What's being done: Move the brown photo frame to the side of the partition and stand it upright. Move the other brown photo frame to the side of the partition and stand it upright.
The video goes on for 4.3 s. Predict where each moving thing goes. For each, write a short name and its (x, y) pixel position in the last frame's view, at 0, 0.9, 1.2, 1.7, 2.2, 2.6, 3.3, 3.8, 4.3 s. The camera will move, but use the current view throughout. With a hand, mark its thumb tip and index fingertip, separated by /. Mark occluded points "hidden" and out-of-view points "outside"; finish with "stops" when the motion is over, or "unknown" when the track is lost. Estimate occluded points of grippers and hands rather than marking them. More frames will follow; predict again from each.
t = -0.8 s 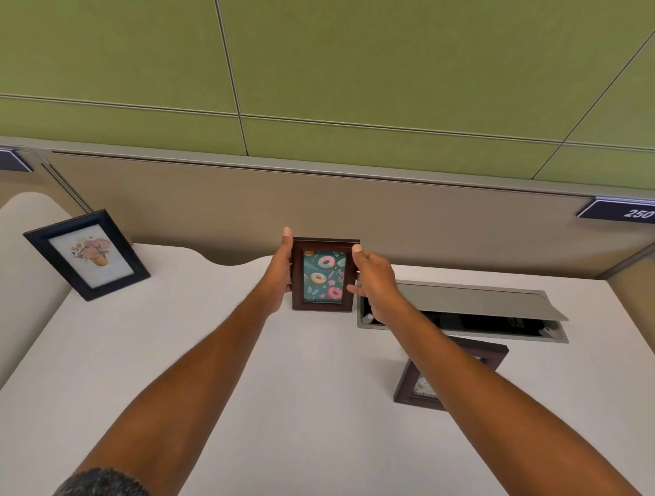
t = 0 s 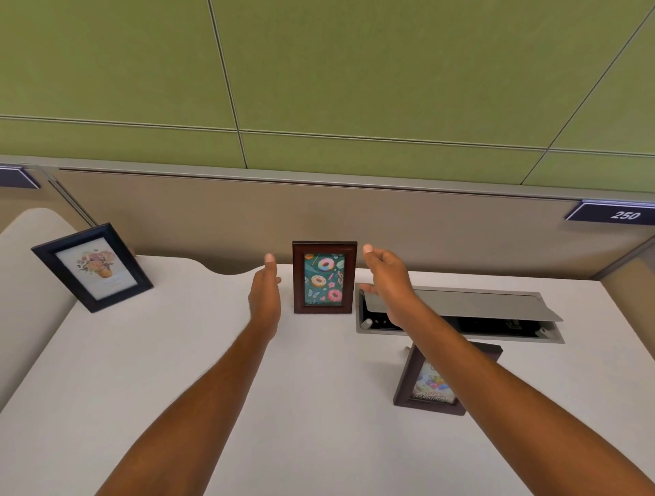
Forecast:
brown photo frame with birthday picture: (442, 378) (442, 378) (442, 378) (442, 378) (457, 381) (518, 378) (654, 331) (641, 296) (630, 294)
left hand: (267, 260)/(279, 271) (345, 354)/(357, 372) (387, 359)/(394, 374) (419, 342)/(419, 351) (433, 337)/(437, 349) (504, 330)/(503, 348) (653, 280)/(638, 305) (635, 247)/(629, 275) (623, 244)/(616, 271)
right hand: (369, 245)/(365, 256) (510, 303)/(495, 305) (531, 344)/(513, 353) (500, 352)/(469, 365) (512, 343)/(489, 360) (583, 343)/(556, 356) outside outside outside

